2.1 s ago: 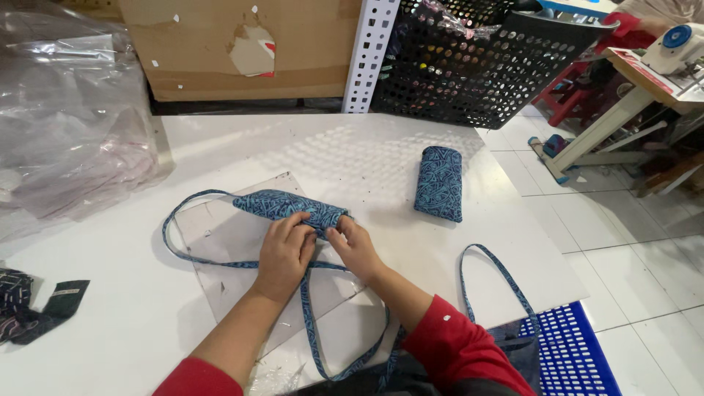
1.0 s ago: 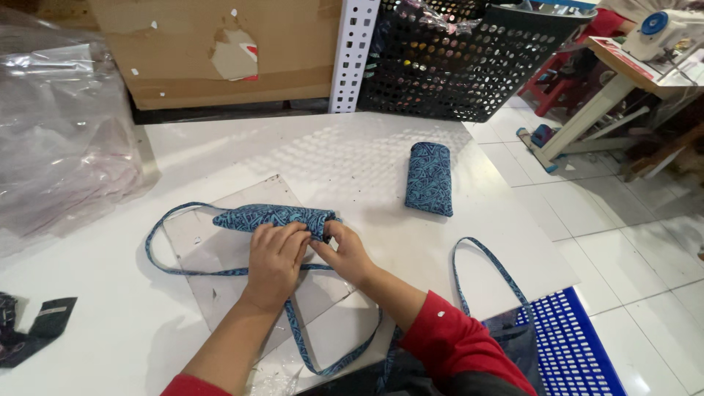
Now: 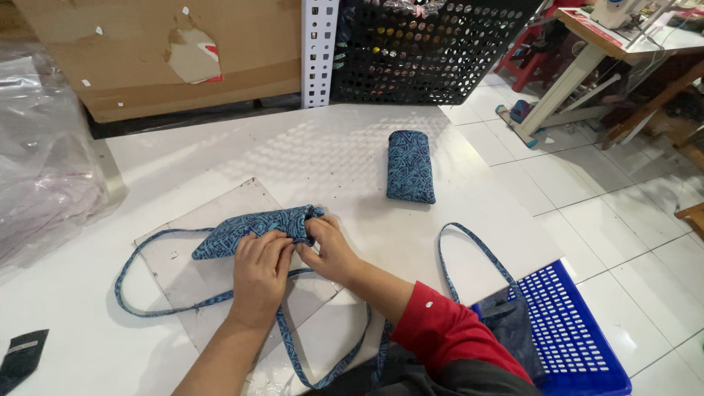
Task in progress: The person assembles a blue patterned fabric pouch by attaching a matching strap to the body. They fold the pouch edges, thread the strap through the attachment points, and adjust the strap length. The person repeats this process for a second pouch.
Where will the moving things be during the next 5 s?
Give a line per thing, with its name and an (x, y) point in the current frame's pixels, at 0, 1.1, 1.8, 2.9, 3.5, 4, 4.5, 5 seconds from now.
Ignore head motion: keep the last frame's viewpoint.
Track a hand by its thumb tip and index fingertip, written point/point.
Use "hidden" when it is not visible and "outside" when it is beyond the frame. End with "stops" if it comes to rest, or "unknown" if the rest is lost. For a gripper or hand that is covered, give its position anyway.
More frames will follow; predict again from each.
blue patterned fabric pouch with strap: (255, 229) (260, 227) (265, 223) (264, 226) (268, 222) (266, 223) stops

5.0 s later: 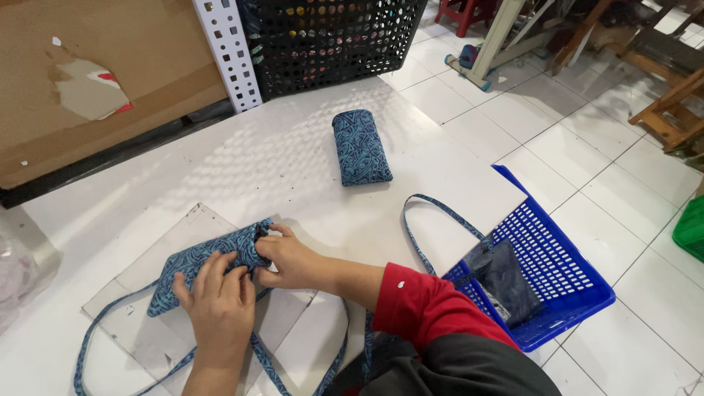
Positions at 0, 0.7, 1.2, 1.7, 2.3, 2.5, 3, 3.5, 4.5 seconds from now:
right hand: (259, 274)/(267, 264) (258, 276)/(268, 265) (258, 274)/(268, 263) (259, 276)/(267, 264) (257, 275)/(252, 260) stops

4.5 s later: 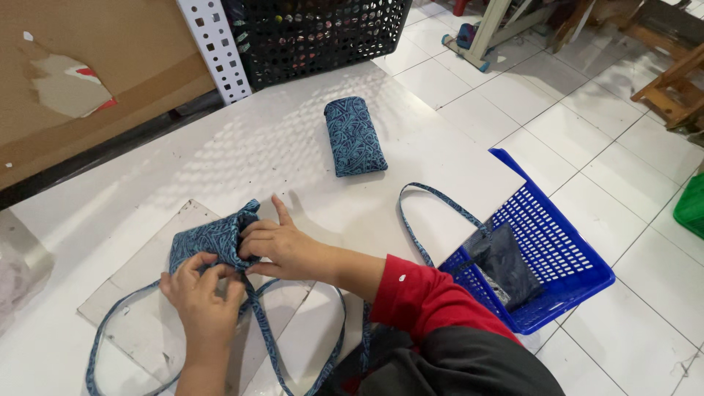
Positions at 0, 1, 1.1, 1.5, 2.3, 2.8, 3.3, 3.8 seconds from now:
blue patterned fabric pouch with strap: (209, 242) (212, 242) (213, 242) (208, 244) (211, 233) (230, 228) (243, 236) (238, 208)
left hand: (240, 279)/(232, 276) (240, 276)/(233, 276) (240, 275)/(233, 275) (240, 274)/(233, 277) (231, 268)/(224, 264) (237, 267)/(233, 260) (234, 271)/(232, 261) (235, 270)/(238, 268)
right hand: (252, 272)/(248, 258) (254, 276)/(251, 259) (254, 278)/(252, 259) (255, 274)/(249, 259) (243, 265)/(245, 253) (265, 212)/(277, 213) (261, 219)/(262, 237) (264, 212)/(251, 213)

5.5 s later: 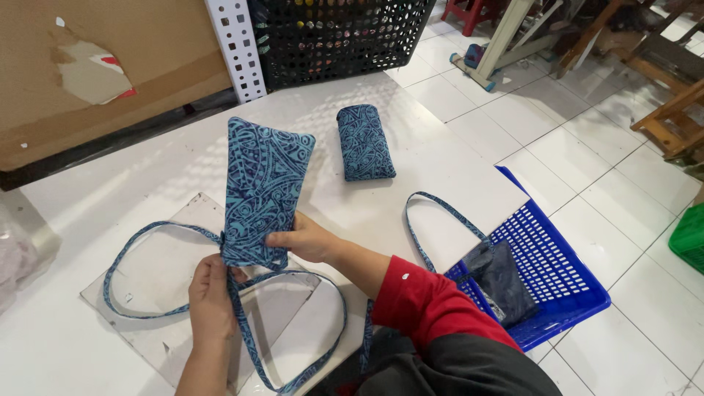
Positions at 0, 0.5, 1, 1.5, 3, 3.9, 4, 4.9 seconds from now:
blue patterned fabric pouch with strap: (264, 194) (273, 182) (370, 125) (306, 155) (302, 172) stops
left hand: (217, 259)/(233, 262) (285, 278)/(285, 268) (192, 282)/(206, 282) (121, 281)/(139, 278) (162, 285)/(161, 265) (220, 242)/(230, 222) (236, 250)/(251, 223) (293, 262)/(239, 183)
right hand: (271, 236)/(255, 212) (275, 225)/(266, 204) (361, 143)/(350, 138) (300, 171)/(299, 166) (264, 285)/(240, 213) (242, 283)/(225, 241) (243, 277)/(226, 262) (267, 225)/(276, 212)

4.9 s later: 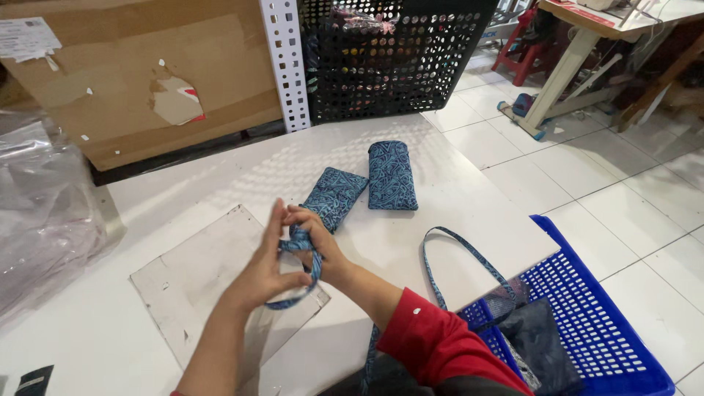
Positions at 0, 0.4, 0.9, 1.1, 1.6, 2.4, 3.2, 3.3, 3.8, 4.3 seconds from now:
blue patterned fabric pouch with strap: (331, 199) (328, 208) (329, 216) (330, 225) (316, 236) (283, 254) (339, 320) (344, 321) (327, 310) (325, 308)
left hand: (310, 281)/(273, 204) (327, 278)/(303, 237) (324, 279)/(305, 255) (291, 265)/(284, 248) (274, 246)/(264, 237) (247, 260)/(235, 255) (304, 318)/(303, 307) (306, 320)/(308, 309) (303, 315)/(308, 298) (311, 314)/(311, 292)
right hand: (292, 246)/(302, 235) (293, 244)/(304, 238) (294, 245)/(301, 230) (298, 269)/(292, 233) (294, 277)/(279, 233) (299, 276)/(291, 229) (277, 311)/(262, 291) (276, 308)/(263, 290) (283, 300)/(283, 288) (283, 298)/(283, 285)

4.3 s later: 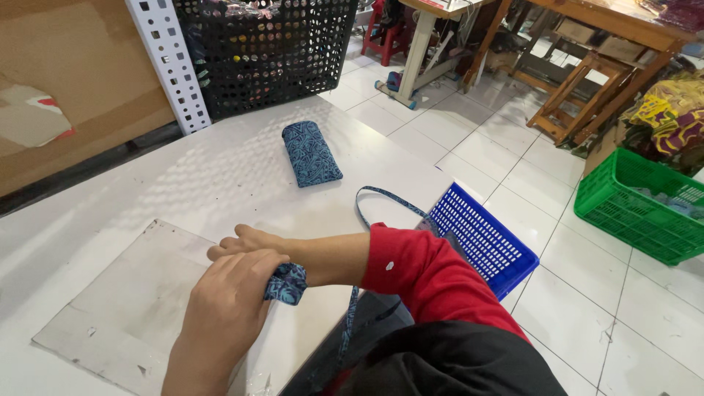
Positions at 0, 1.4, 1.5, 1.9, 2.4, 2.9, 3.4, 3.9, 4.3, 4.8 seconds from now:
blue patterned fabric pouch with strap: (284, 283) (280, 270) (279, 267) (260, 266) (261, 267) (243, 273) (254, 278) (243, 266) (260, 276) (284, 272)
left hand: (280, 281)/(277, 257) (273, 271)/(274, 248) (274, 268)/(274, 245) (246, 260)/(241, 240) (241, 269)/(238, 239) (203, 267)/(190, 248) (221, 273)/(214, 251) (228, 266)/(212, 252) (237, 277)/(227, 256) (261, 265)/(254, 248)
right hand: (237, 288)/(233, 276) (252, 253)/(250, 245) (255, 253)/(251, 243) (252, 229)/(233, 232) (256, 240)/(241, 237) (246, 237)/(236, 228) (273, 243)/(258, 236) (259, 227)/(242, 213) (278, 273)/(263, 249) (283, 195)/(262, 206)

